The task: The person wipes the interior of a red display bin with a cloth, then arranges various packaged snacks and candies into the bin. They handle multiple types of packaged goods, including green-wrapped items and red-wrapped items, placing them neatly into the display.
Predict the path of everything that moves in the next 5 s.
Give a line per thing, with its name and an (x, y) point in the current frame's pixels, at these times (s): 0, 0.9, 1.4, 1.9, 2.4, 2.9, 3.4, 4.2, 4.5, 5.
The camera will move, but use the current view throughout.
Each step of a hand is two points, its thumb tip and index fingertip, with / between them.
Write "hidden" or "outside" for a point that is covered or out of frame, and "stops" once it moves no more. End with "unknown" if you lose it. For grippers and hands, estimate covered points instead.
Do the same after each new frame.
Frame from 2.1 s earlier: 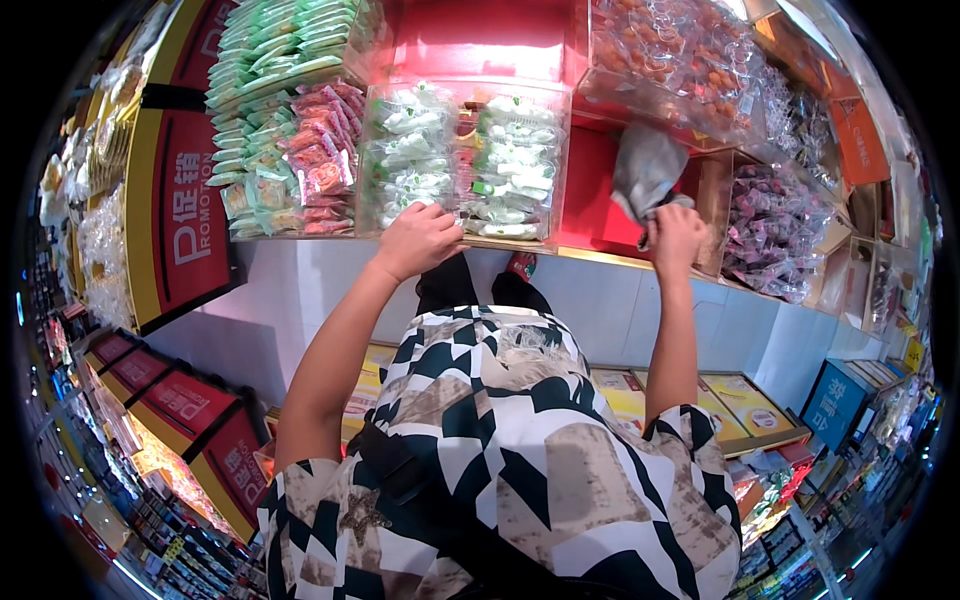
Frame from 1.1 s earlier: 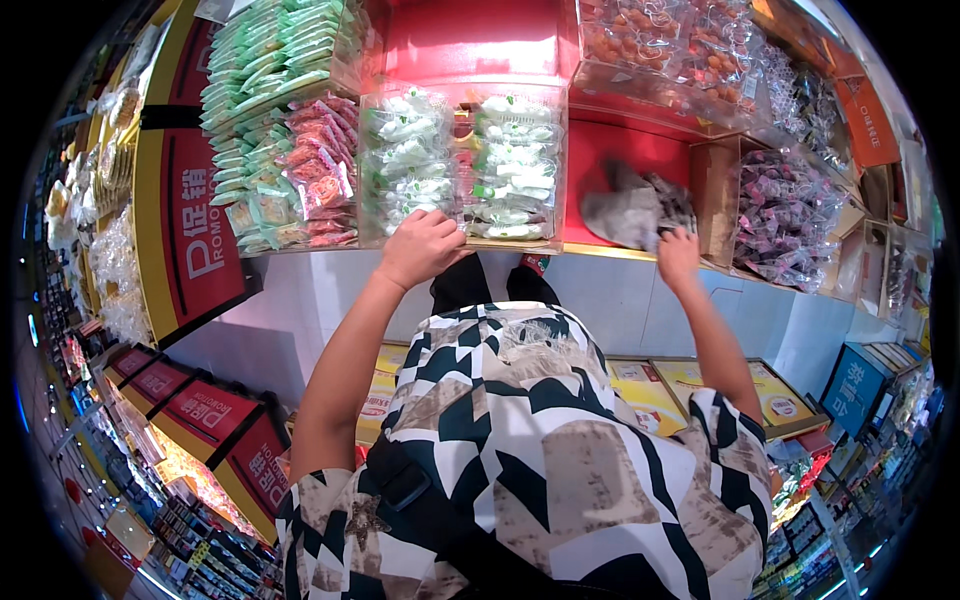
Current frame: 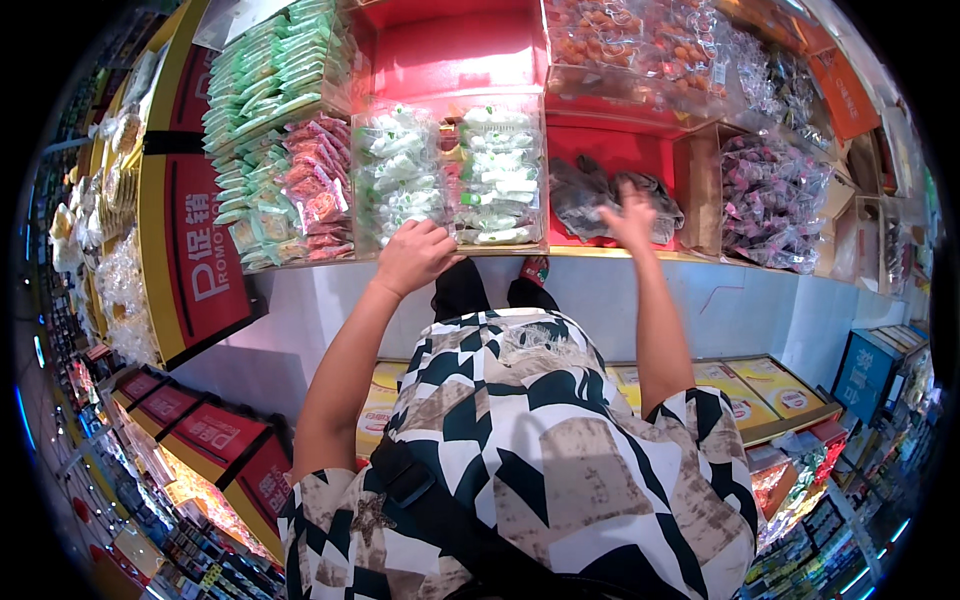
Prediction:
grey cleaning cloth: (607, 201) (575, 264) (598, 258) (709, 317) (871, 335) (342, 223) (397, 164) (353, 54) (376, 21) (374, 70)
clear bin of white-and-green snacks: (449, 175) (448, 173) (499, 174) (615, 172) (628, 175) stops
left hand: (457, 260)/(444, 253) (457, 257)/(447, 250) (503, 253)/(506, 245) (554, 232)/(530, 198) (557, 244)/(553, 197) (505, 276)/(516, 251) (294, 323)/(295, 311) (248, 235)/(256, 225) (233, 237)/(241, 229) (217, 125)/(230, 119)
right hand: (606, 209)/(627, 181) (552, 209)/(552, 204) (600, 193)/(598, 179) (727, 261)/(731, 274) (858, 268)/(842, 259) (472, 98)/(469, 90) (427, 187)/(424, 157) (414, 101)/(409, 77) (425, 64)/(426, 44) (430, 120)/(420, 104)

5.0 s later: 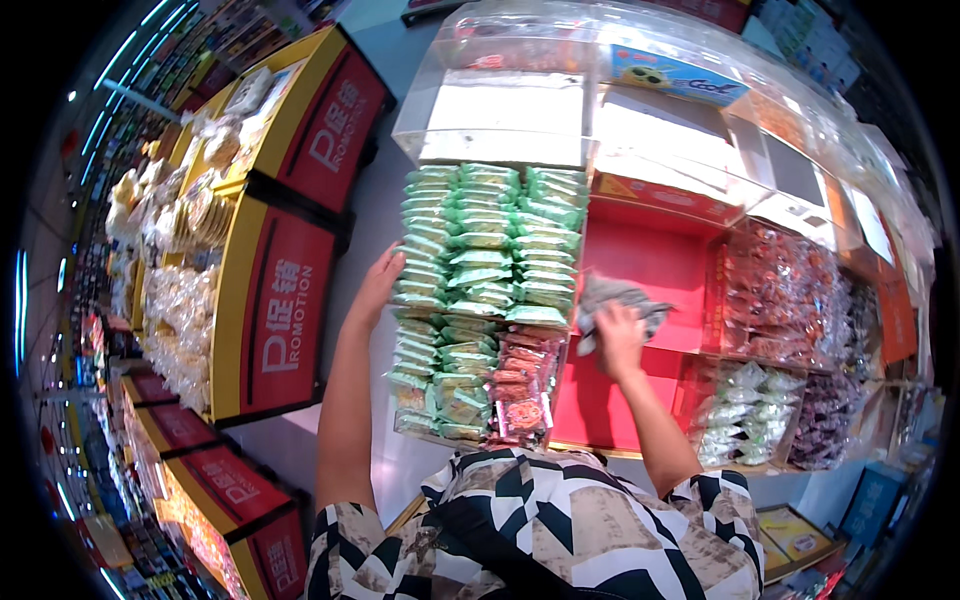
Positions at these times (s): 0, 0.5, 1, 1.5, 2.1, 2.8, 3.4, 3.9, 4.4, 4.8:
grey cleaning cloth: (618, 309) (649, 259) (640, 409) (627, 455) (627, 455) (615, 419) (614, 421) (618, 420) (613, 424) (607, 428)
clear bin of green packets: (490, 243) (490, 243) (490, 243) (490, 238) (657, 266) (666, 259) stops
single green snack packet: hidden hidden hidden hidden (451, 288) (494, 281) (491, 290) (476, 234) (413, 286) (469, 340)
left hand: (397, 252)/(403, 244) (400, 241)/(411, 233) (400, 244)/(411, 236) (410, 241)/(419, 228) (580, 269)/(570, 234) (483, 273)/(507, 246) (476, 292)/(488, 268) (468, 229)/(483, 217) (434, 267)/(442, 255) (487, 324)/(487, 301)
right hand: (609, 331)/(605, 313) (623, 265)/(633, 242) (628, 399)/(634, 386) (573, 258)/(586, 238) (738, 320)/(745, 297) (611, 420)/(638, 385) (614, 417)/(644, 385) (614, 416)/(644, 384) (618, 411)/(648, 380) (625, 415)/(641, 396)

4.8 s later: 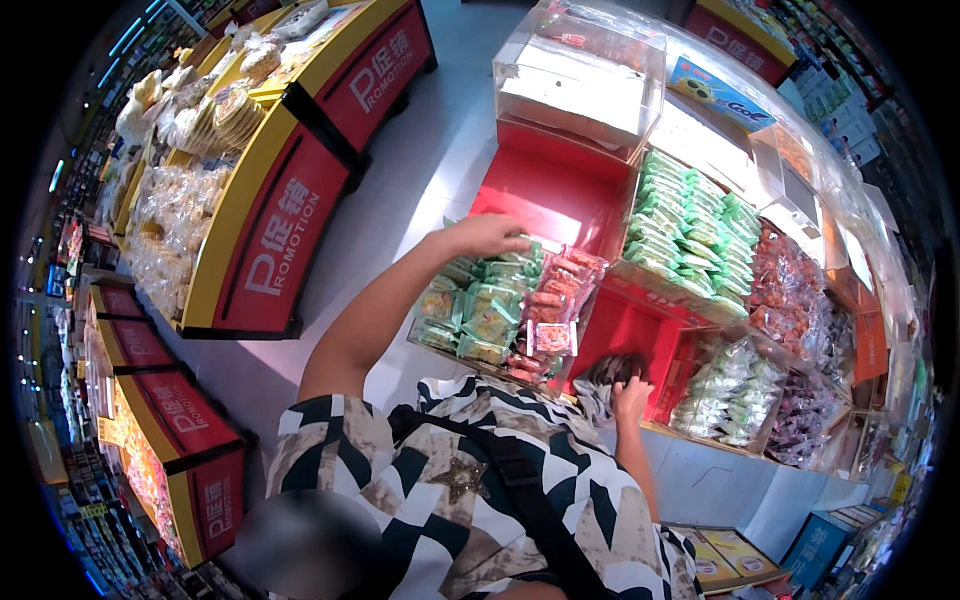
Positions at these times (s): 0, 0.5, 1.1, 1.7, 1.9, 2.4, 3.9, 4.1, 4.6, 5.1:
grey cleaning cloth: (607, 384) (614, 243) (533, 182) (487, 193) (543, 189) (540, 191) (535, 191) (485, 195) (550, 199) (513, 217)
left hand: (526, 250)/(525, 234) (522, 281)/(524, 242) (529, 289)/(534, 249) (520, 280)/(523, 235) (539, 244)/(531, 245) (562, 271)/(572, 254) (559, 298)/(563, 276) (561, 297)/(565, 274) (559, 303)/(557, 281) (548, 293)/(558, 274)
right hand: (616, 384)/(633, 368) (698, 262)/(694, 235) (548, 208)/(571, 182) (526, 214)/(507, 190) (569, 199)/(558, 181) (569, 200)/(559, 181) (547, 210)/(548, 181) (485, 224)/(488, 185) (556, 226)/(583, 217) (536, 248)/(544, 248)

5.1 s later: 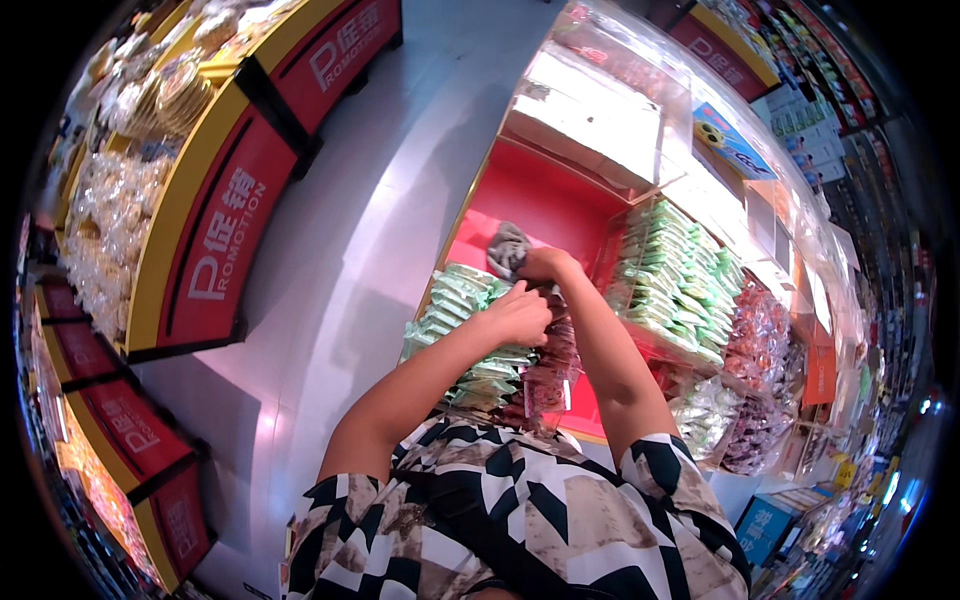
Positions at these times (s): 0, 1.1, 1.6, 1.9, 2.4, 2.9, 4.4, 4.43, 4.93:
grey cleaning cloth: (509, 250) (624, 392) (614, 361) (570, 345) (557, 404) (519, 438) (509, 338) (520, 327) (443, 313)
clear bin of green and red packets: (492, 348) (492, 348) (492, 348) (492, 348) (462, 321) (501, 347) (624, 395) stops
left hand: (543, 336)/(551, 314) (549, 345)/(564, 303) (540, 339)/(553, 295) (548, 321)/(557, 277) (371, 298)/(397, 301) (416, 315)/(440, 316) (373, 356)/(375, 348) (359, 360)/(362, 352) (265, 360)/(267, 353)
right hand: (521, 275)/(526, 272) (612, 386)/(623, 383) (593, 363)/(616, 348) (553, 366)/(561, 340) (542, 413)/(552, 400) (526, 449)/(545, 414) (505, 374)/(526, 347) (509, 364)/(532, 339) (422, 326)/(438, 306)

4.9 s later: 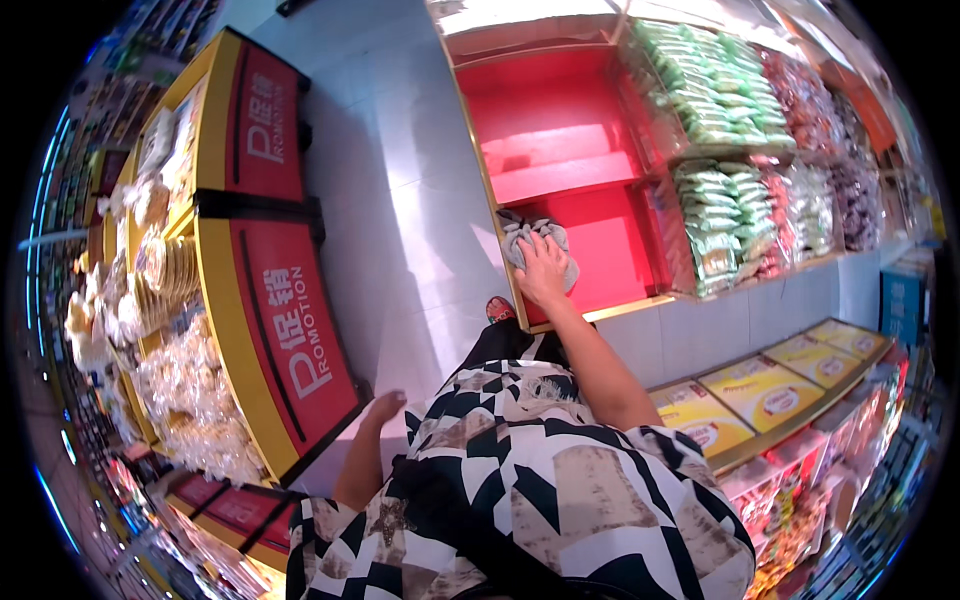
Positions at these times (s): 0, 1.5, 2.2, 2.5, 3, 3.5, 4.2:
grey cleaning cloth: (535, 247) (534, 305) (569, 105) (449, 162) (547, 111) (517, 169) (559, 290)
left hand: (406, 392)/(404, 385) (412, 345)/(414, 338) (415, 390)/(413, 383) (423, 397)/(424, 388) (421, 375)/(424, 364) (425, 351)/(427, 343) (467, 309)/(457, 295)
right hand: (524, 271)/(527, 245) (532, 303)/(525, 281) (562, 107)/(587, 87) (466, 166)/(457, 150) (546, 121)/(555, 88) (514, 191)/(523, 159) (591, 304)/(584, 293)

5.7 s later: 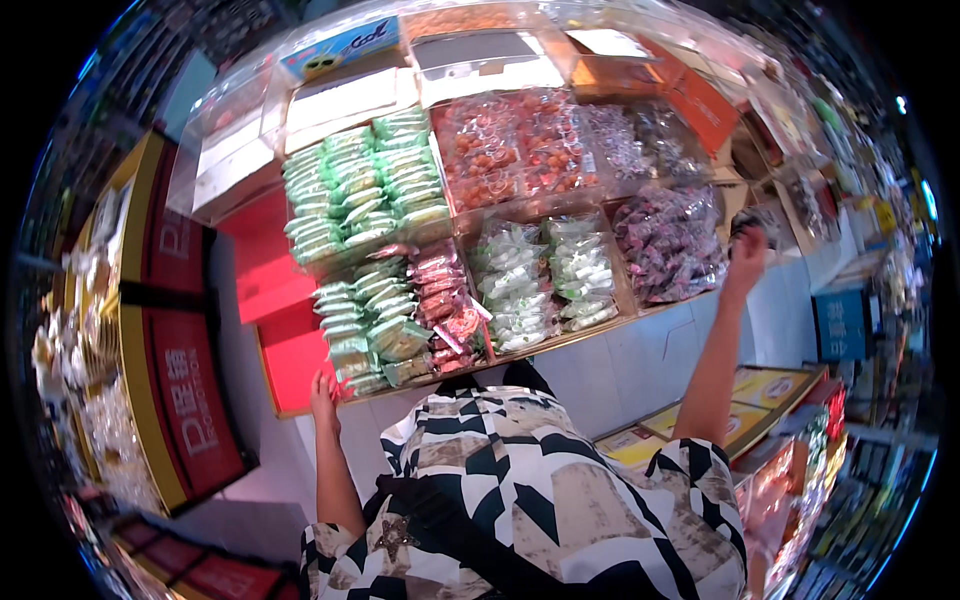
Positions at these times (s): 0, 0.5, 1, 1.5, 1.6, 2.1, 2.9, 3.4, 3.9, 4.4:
grey cleaning cloth: (749, 229) (740, 224) (731, 219) stops
clear bin of green and red packets: (401, 322) (402, 325) (407, 314) (410, 310) (412, 311) (426, 302) (439, 299) (441, 301) (436, 298) (430, 300)
left hand: (326, 375)/(324, 367) (325, 378)/(325, 367) (315, 387)/(317, 376) (327, 402)/(324, 400) (339, 407)/(334, 405) (397, 387)/(371, 395) (394, 384)/(371, 383) (394, 385)/(372, 384) (398, 383)/(376, 380) (403, 385)/(385, 380)
right hand: (735, 244)/(747, 231) (602, 218)/(609, 200) (650, 224)/(645, 210) (721, 236)/(712, 240) (715, 234)/(706, 240) (689, 227)/(680, 230) (708, 237)/(704, 232) (708, 244)/(705, 234) stops

